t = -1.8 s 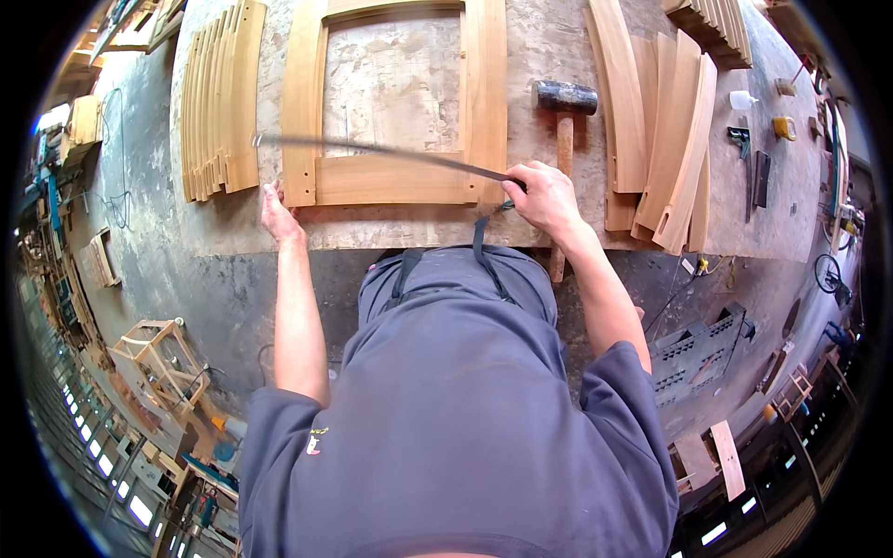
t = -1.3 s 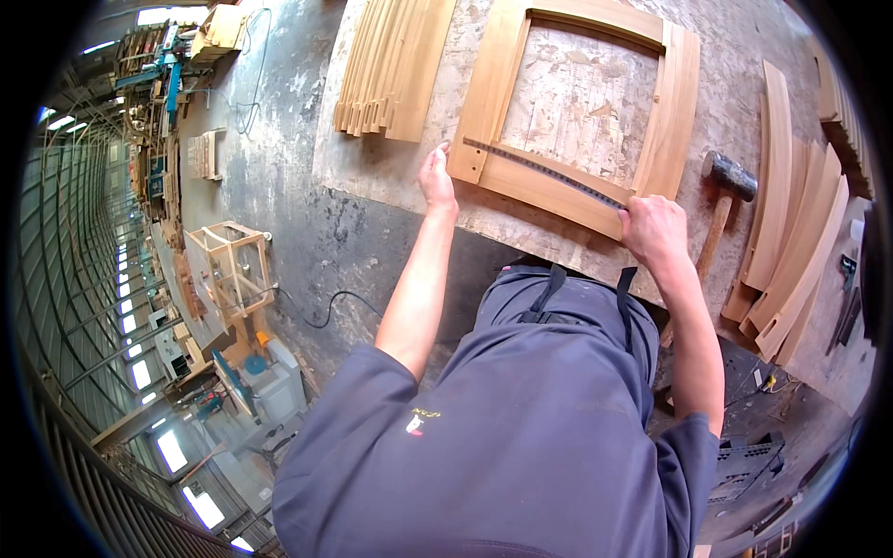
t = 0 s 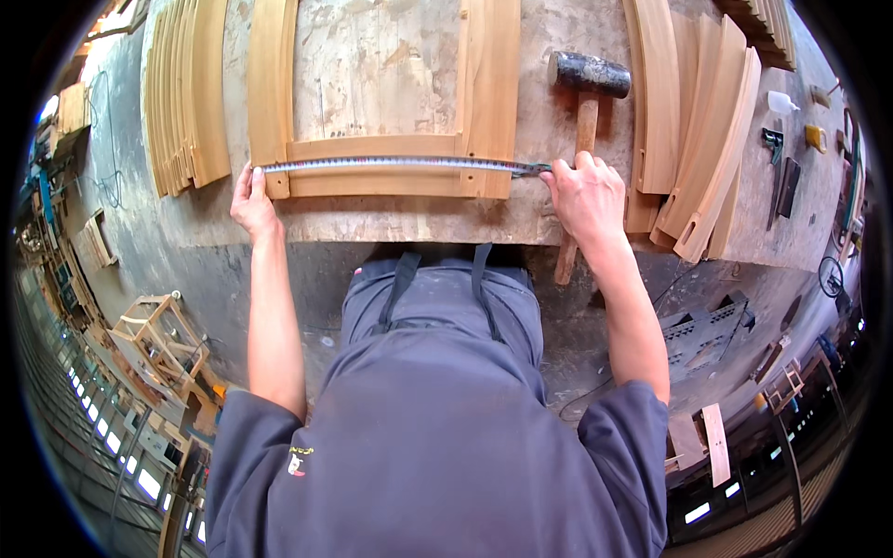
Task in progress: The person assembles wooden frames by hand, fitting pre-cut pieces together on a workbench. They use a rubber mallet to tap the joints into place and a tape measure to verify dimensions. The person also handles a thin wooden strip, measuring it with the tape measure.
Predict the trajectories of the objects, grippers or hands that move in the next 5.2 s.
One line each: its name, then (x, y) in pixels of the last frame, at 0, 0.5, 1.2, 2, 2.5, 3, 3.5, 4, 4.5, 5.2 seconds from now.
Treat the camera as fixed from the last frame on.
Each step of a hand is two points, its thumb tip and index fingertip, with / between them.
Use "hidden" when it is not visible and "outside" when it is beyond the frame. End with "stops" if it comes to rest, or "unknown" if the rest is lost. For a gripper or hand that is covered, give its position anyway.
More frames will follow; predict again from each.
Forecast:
green tape measure: (561, 172) (558, 168) (554, 169) (612, 47) (562, 38) stops
U-shaped wooden frame: (380, 131) (380, 131) (380, 131) (380, 131) (366, 126) (196, 39) hidden outside (335, 81) (348, 91)
left hand: (257, 169)/(250, 161) (261, 163)/(256, 155) (256, 163)/(251, 157) (274, 202)/(258, 195) (272, 176)/(264, 163) (88, 184)/(80, 100) unknown
right hand: (548, 178)/(565, 179) (547, 174)/(563, 174) (538, 175)/(554, 172) (554, 56)/(570, 31) (481, 163)/(504, 107) outside unknown

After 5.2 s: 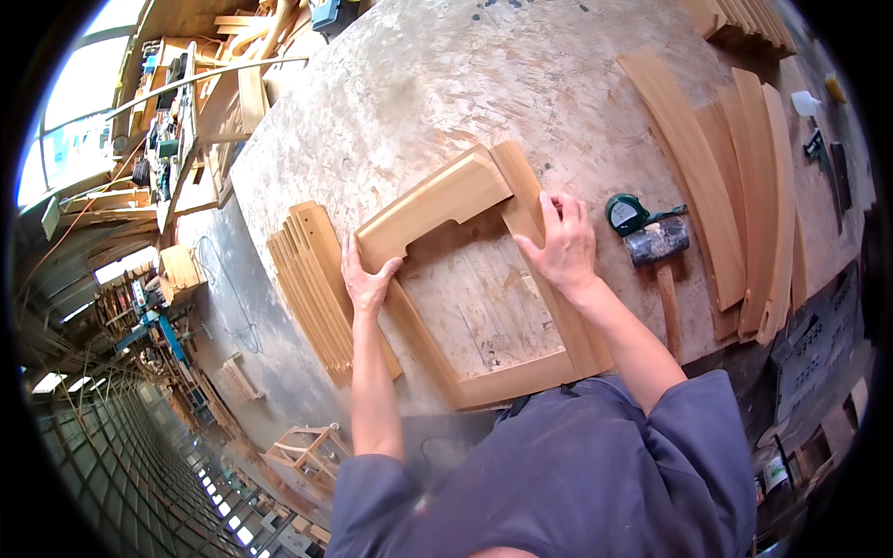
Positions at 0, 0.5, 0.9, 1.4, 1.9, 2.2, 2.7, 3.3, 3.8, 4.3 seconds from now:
U-shaped wooden frame: (486, 318) (484, 315) (523, 316) (539, 297) (507, 311) (503, 314) (501, 328) stops
notched wooden top rail: (433, 204) (414, 180) (436, 180) (420, 183) (423, 161) (389, 180) (430, 146) stops
left hand: (397, 261)/(352, 235) (382, 238)/(351, 193) (438, 206)/(414, 165) (423, 224)/(388, 213) (417, 270)/(378, 276) (412, 271)/(377, 275) (440, 347)/(409, 341) (553, 396)/(553, 385) (698, 282)/(661, 257) (702, 262)/(675, 236)
right hand: (526, 240)/(546, 195) (529, 241)/(547, 195) (541, 231)/(558, 189) (547, 215)/(551, 173) (475, 151)/(422, 126) (397, 167)/(392, 148) unknown

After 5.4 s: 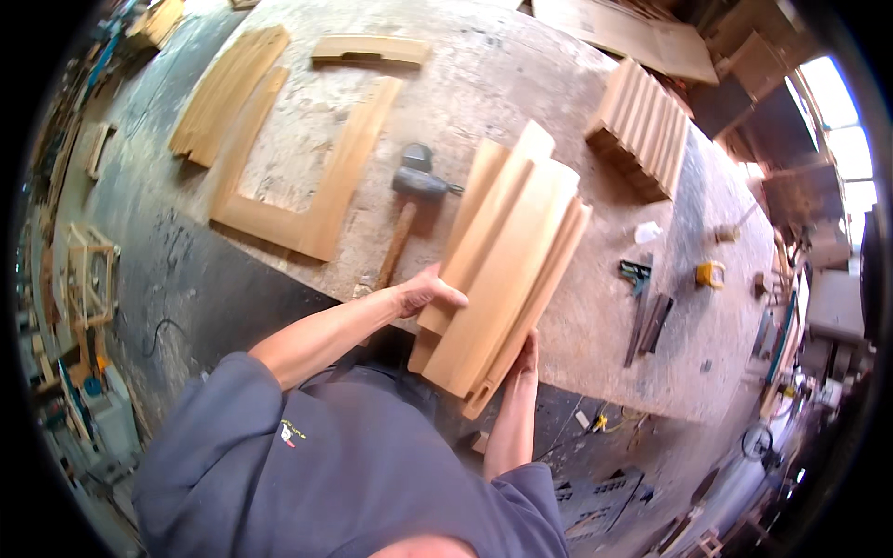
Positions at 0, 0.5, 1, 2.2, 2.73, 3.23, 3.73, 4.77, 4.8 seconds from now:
bundle of curved wooden boards: (502, 268) (442, 276) (179, 229) (80, 257) (69, 280) (64, 305) (64, 315) (62, 294) (62, 294)
left hand: (470, 302)/(482, 271) (415, 337)/(446, 278) (189, 324)/(191, 272) (82, 274)/(85, 274) (66, 288)/(70, 291) (59, 310)/(64, 314) (58, 327)/(61, 325) (63, 304)/(64, 307) (63, 304)/(64, 306)

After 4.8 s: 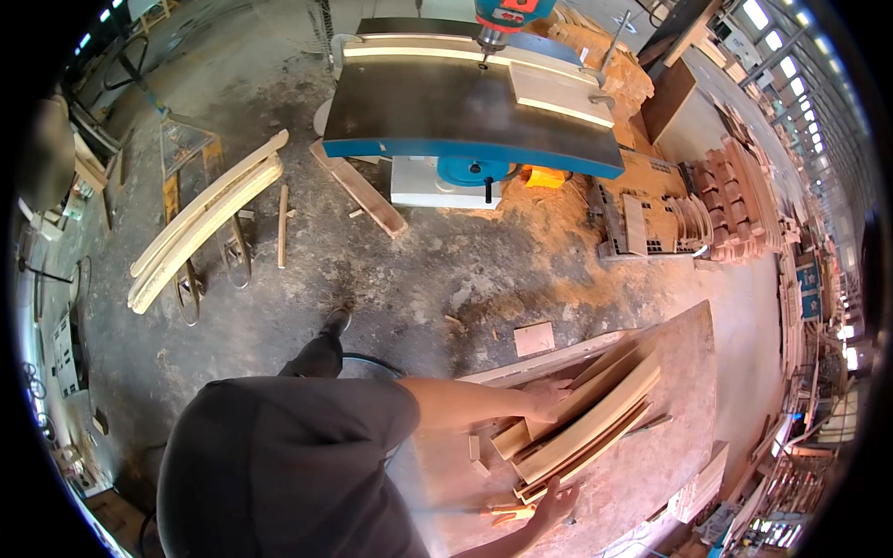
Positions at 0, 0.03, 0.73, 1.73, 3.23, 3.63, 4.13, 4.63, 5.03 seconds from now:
thin wooden strip: (416, 42) (416, 42) (416, 42) (406, 51) (367, 300) (395, 325) (382, 380) (222, 543) outside
left hand: (555, 418)/(572, 385) (555, 419)/(572, 389) (481, 398)/(502, 387) (394, 50)/(396, 43) (369, 281)/(374, 270) (385, 309)/(392, 298) (377, 367)/(382, 359) (215, 536)/(219, 539) outside
right hand: (556, 477)/(578, 480) (550, 481)/(573, 484) (391, 431)/(419, 433) (398, 320)/(399, 322) (322, 384)/(321, 381) (278, 338)/(277, 334) (245, 304)/(248, 306) (192, 466)/(200, 466) (164, 491)/(169, 491)

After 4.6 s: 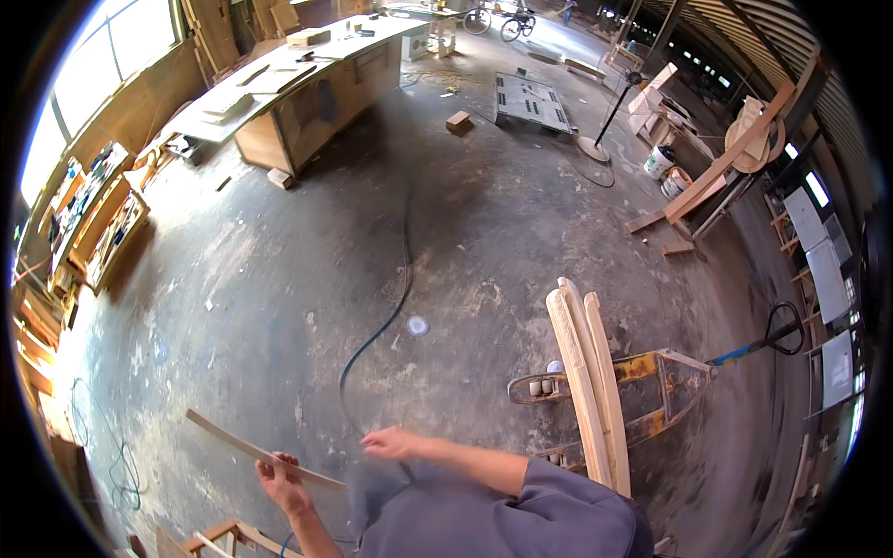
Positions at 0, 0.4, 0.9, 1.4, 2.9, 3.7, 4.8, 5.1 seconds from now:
green tape measure: hidden hidden hidden hidden (285, 47) (292, 61) (393, 42) (423, 36)
thin wooden strip: (265, 455) (243, 312) (261, 186) (268, 124) (270, 79) (282, 67) (365, 36) (396, 27)
left hand: (276, 459)/(271, 459) (240, 312)/(242, 314) (256, 182)/(258, 185) (266, 120)/(266, 123) (269, 74)/(270, 75) (288, 63)/(285, 67) (363, 36)/(365, 37) (393, 27)/(396, 28)
right hand: (369, 451)/(367, 445) (350, 336)/(349, 332) (377, 229)/(380, 228) (351, 127)/(350, 125) (286, 45)/(282, 48) (295, 61)/(290, 61) (390, 43)/(388, 42) (419, 36)/(417, 36)

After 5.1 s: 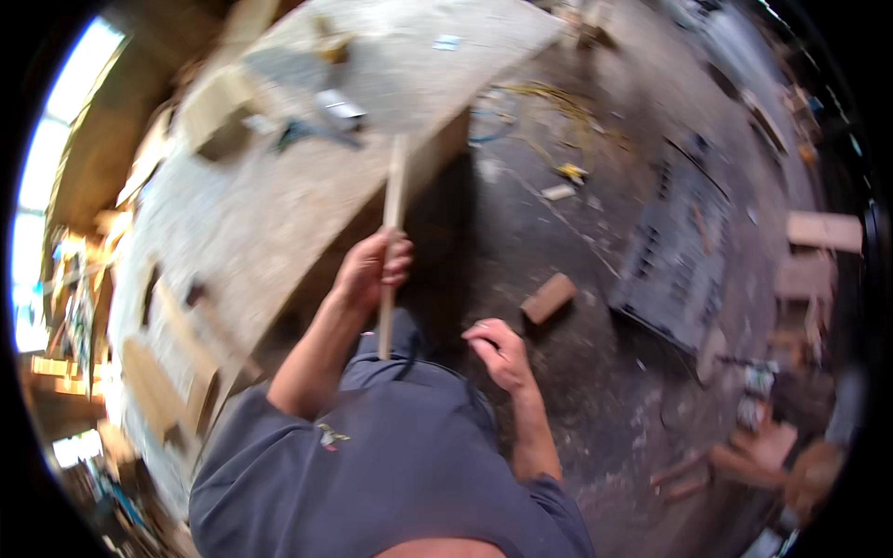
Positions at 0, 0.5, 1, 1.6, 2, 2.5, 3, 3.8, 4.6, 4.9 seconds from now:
green tape measure: (488, 343) hidden hidden (653, 89) hidden hidden hidden hidden hidden hidden
thin wooden strip: (392, 244) (520, 62) outside outside outside outside stops
left hand: (385, 226)/(394, 239) (522, 67)/(519, 71) outside outside outside outside stops
right hand: (475, 341)/(469, 335) (596, 227)/(592, 231) (621, 180)/(619, 187) (649, 84)/(648, 85) (625, 77)/(624, 80) (606, 23)/(605, 26) (599, 10)/(599, 14) (611, 7)/(612, 11) outside/(601, 1) (600, 1)/(600, 5)

